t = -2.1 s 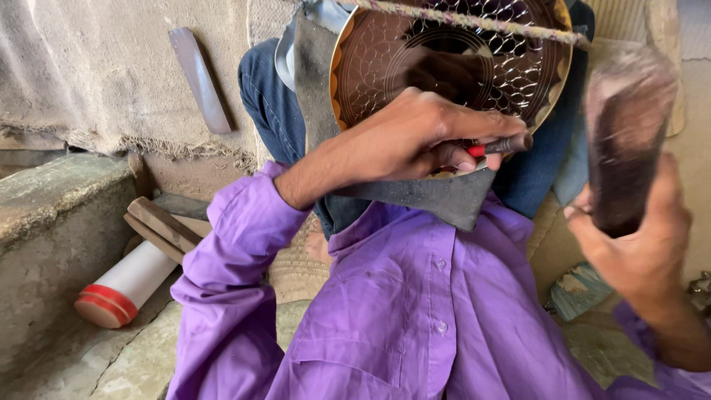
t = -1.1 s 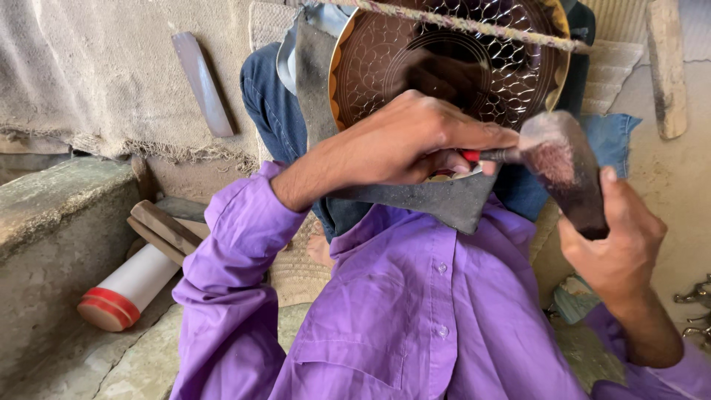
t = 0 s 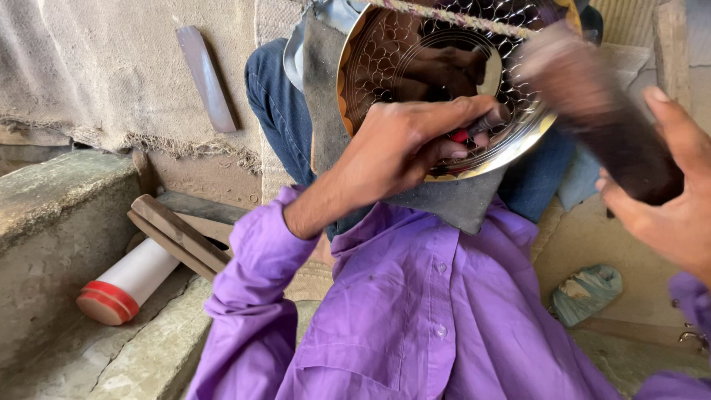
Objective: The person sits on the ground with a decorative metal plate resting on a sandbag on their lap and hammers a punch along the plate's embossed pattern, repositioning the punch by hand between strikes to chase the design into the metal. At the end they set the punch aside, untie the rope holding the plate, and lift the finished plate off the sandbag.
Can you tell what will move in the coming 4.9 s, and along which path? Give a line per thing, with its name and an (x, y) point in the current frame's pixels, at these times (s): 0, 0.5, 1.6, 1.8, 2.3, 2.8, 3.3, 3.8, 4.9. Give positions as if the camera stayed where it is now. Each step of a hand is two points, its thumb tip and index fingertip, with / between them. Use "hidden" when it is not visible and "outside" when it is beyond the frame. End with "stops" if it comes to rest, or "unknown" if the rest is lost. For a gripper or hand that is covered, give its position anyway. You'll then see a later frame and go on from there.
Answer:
metal punch with red band: (478, 126) (487, 169) (426, 115) (407, 112) (463, 117) (487, 154) (455, 114) (403, 115) (428, 102)
dark wooden mallet block: (603, 117) (576, 190) (539, 98) (527, 68) (606, 118) (649, 225) (558, 122) (537, 60) (564, 72)
left hand: (459, 153)/(482, 104) (462, 186)/(523, 152) (430, 131)/(428, 87) (419, 126)/(402, 90) (453, 138)/(475, 97) (456, 171)/(515, 140) (442, 136)/(472, 85) (415, 125)/(397, 89) (423, 120)/(429, 83)
right hand: (605, 182)/(651, 96) (542, 219)/(610, 186) (596, 153)/(611, 68) (625, 132)/(573, 54) (573, 176)/(647, 103) (581, 217)/(617, 214) (589, 175)/(628, 113) (620, 123)/(578, 31) (613, 144)/(618, 85)

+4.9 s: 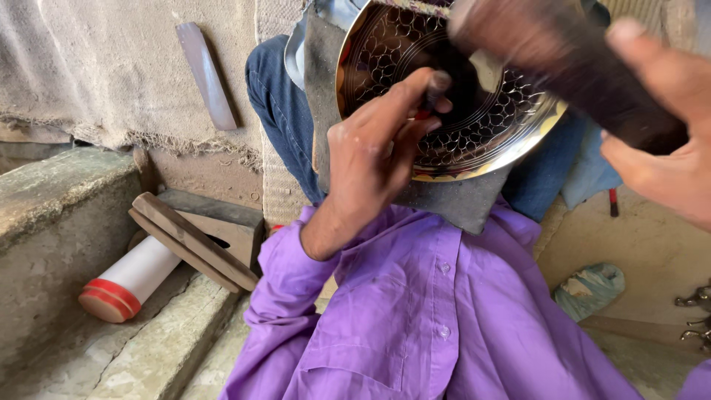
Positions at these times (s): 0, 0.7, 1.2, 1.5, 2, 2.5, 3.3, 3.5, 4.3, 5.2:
metal punch with red band: (431, 100) (389, 117) (376, 116) (395, 107) (448, 112) (478, 152) (228, 145) (278, 189) hidden hidden
dark wooden mallet block: (569, 69) (521, 51) (645, 24) (526, 47) (573, 105) (639, 232) (599, 164) (574, 165) hidden hidden
left hand: (425, 118)/(432, 80) (414, 122)/(384, 108) (407, 119)/(370, 108) (414, 116)/(387, 102) (443, 133)/(454, 88) (457, 169)/(505, 137) (216, 119)/(237, 123) (275, 158)/(292, 169) (303, 196)/(312, 214) (345, 181)/(338, 201)
right hand: (618, 142)/(625, 81) (615, 104)/(532, 55) (637, 90)/(557, 32) (620, 92)/(548, 19) (602, 151)/(632, 86) (583, 218)/(656, 207) (565, 148)/(645, 128) (543, 155)/(598, 127) (525, 151)/(556, 118) (525, 150)/(557, 119)

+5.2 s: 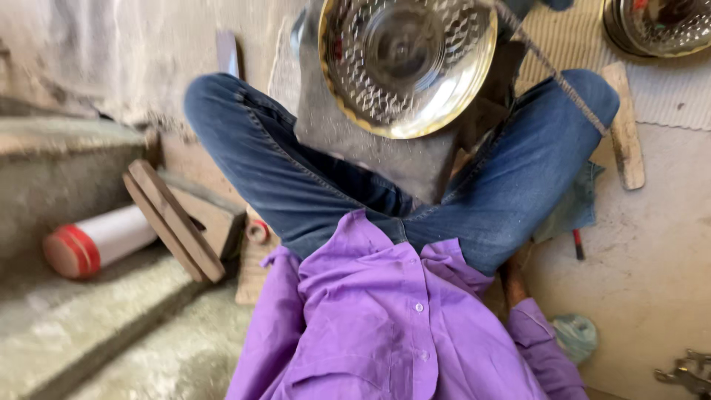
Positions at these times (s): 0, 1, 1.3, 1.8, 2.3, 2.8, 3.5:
metal punch with red band: hidden hidden hidden (255, 161) (262, 156) (262, 139) (259, 143)
dark wooden mallet block: hidden (527, 207) (530, 195) (528, 170) (523, 95) (523, 95) hidden
gold-rimmed patterned metal plate: (407, 47) (407, 47) (407, 47) (407, 47) (407, 47) (401, 104) outside
braided rope: (522, 39) (522, 39) (522, 39) (469, 38) (497, 47) (457, 34) (457, 34)
left hand: (333, 206)/(323, 225) (323, 188)/(316, 203) (306, 184)/(305, 200) (259, 124)/(274, 149) (262, 123)/(284, 138) (266, 104)/(288, 124) (266, 109)/(284, 131)
right hand: (501, 194)/(529, 169) (513, 209)/(540, 196) (515, 203)/(569, 183) outside outside (463, 118)/(466, 103) (567, 121)/(669, 78)

